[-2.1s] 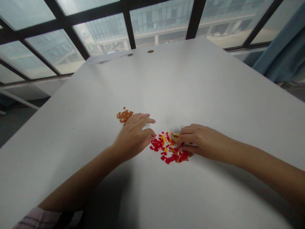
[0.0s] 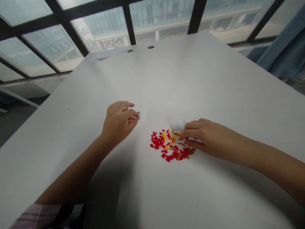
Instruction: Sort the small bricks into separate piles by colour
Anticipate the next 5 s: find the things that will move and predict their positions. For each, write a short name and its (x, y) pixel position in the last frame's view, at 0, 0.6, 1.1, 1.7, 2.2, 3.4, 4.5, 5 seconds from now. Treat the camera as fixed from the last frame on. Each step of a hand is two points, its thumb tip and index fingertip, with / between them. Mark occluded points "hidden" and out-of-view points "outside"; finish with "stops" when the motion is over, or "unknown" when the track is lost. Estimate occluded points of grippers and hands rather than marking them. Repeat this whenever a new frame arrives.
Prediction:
pile of mixed red and yellow bricks: (170, 145) (170, 145) (170, 145) (170, 145) (170, 145) (168, 156) (166, 140) (173, 140)
small brown brick: hidden hidden (168, 142) (132, 114) hidden hidden hidden hidden
left hand: (137, 115)/(137, 117) (156, 131)/(155, 134) (165, 141)/(166, 141) (130, 114)/(130, 113) (147, 123)/(147, 124) (143, 123)/(141, 110) (159, 168)/(149, 139) (169, 158)/(161, 130)
right hand: (184, 141)/(181, 144) (182, 140)/(180, 144) (173, 139)/(171, 140) (180, 135)/(176, 136) (175, 137)/(172, 138) (175, 173)/(163, 152) (174, 137)/(169, 122) (175, 129)/(166, 118)

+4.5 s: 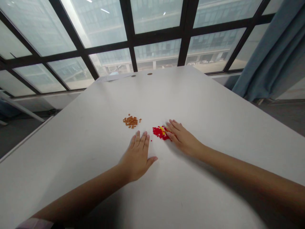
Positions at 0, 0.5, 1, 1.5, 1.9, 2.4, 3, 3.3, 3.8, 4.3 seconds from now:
pile of mixed red and yellow bricks: (162, 133) (166, 131) (163, 125) stops
small brown brick: hidden hidden hidden hidden hidden (164, 130) (150, 118) (137, 115) hidden hidden
left hand: (157, 156)/(150, 136) (164, 148)/(158, 129) (158, 130)/(160, 120) (156, 129)/(161, 124) (158, 131)/(162, 129) (162, 130)/(162, 130) (148, 119)/(149, 119) (135, 116)/(135, 116) (139, 116)/(139, 118) (162, 134)/(162, 133)
right hand: (167, 132)/(164, 124) (168, 127)/(161, 121) (174, 128)/(172, 130) (173, 131)/(171, 131) (171, 129)/(170, 130) (168, 127)/(164, 131) (171, 127)/(166, 126) (174, 128)/(174, 132) (174, 131)/(173, 137) (166, 130)/(164, 130)

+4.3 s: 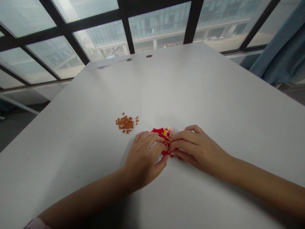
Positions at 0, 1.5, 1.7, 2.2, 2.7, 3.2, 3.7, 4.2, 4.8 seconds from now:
small brown brick: hidden hidden hidden (170, 154) (147, 129) (133, 122) hidden hidden hidden
small brown brick: hidden hidden hidden hidden hidden hidden hidden (170, 156) (158, 139)
left hand: (166, 153)/(167, 152) (127, 120)/(129, 119) (134, 124)/(135, 125) (167, 152)/(167, 151) (145, 130)/(145, 130) (132, 121)/(131, 121) (159, 144)/(158, 144) (169, 155)/(167, 152) (155, 138)/(156, 139)
right hand: (173, 149)/(169, 148) (183, 150)/(182, 157) (179, 151)/(181, 154) (174, 151)/(171, 151) (178, 151)/(175, 153) (184, 163)/(185, 164) (176, 152)/(174, 154) (173, 154)/(172, 157) (173, 157)/(173, 160)

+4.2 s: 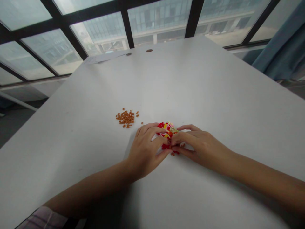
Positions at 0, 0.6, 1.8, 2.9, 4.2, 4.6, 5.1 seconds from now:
small brown brick: (171, 148) (159, 132) hidden hidden hidden hidden hidden
left hand: (170, 147)/(168, 144) (156, 131)/(157, 132) (144, 122)/(143, 124) (157, 137)/(158, 139) (133, 118)/(132, 118) (156, 135)/(156, 136) (156, 137)/(156, 138)
right hand: (173, 145)/(173, 148) (174, 148)/(174, 151) (174, 152)/(171, 153) (173, 143)/(170, 144) (173, 140)/(172, 141) (173, 137)/(172, 138) (171, 140)/(169, 139)

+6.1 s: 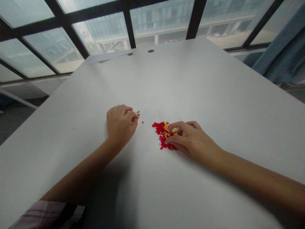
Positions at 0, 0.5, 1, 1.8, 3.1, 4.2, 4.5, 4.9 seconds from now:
left hand: (136, 117)/(137, 118) (136, 117)/(136, 117) (162, 138)/(163, 139) (130, 115)/(130, 116) (137, 117)/(137, 119) (166, 141)/(163, 140) (167, 140)/(163, 140) (163, 136)/(163, 135)
right hand: (172, 140)/(167, 143) (171, 139)/(171, 140) (169, 137)/(166, 136) (174, 144)/(172, 147) (170, 144)/(169, 145) (172, 137)/(167, 138) (170, 138)/(167, 138) (174, 136)/(165, 140)

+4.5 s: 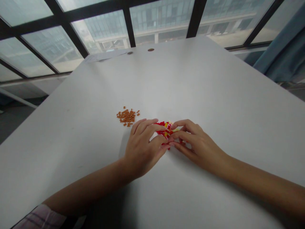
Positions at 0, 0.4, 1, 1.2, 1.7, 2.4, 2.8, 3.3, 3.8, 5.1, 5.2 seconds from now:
pile of mixed red and yellow bricks: (166, 134) (166, 134) (166, 134) (166, 134) (166, 134) (166, 134) (166, 134) (168, 137) (166, 141) (173, 138) (173, 138)
left hand: (169, 142)/(166, 142) (165, 138)/(165, 138) (140, 119)/(140, 120) (130, 115)/(130, 116) (152, 130)/(152, 131) (160, 136)/(160, 137) (131, 119)/(131, 120) (138, 118)/(137, 118) (141, 123)/(142, 124) (176, 148)/(175, 143) (175, 147)/(174, 143)
right hand: (173, 140)/(169, 140) (176, 138)/(167, 142) (177, 136)/(172, 137) (176, 140)/(170, 143) (173, 140)/(172, 140) (176, 138)/(170, 137) (185, 136)/(179, 136) (170, 155)/(163, 129) (156, 138)/(148, 129) (184, 138)/(177, 134) (184, 138)/(177, 135)

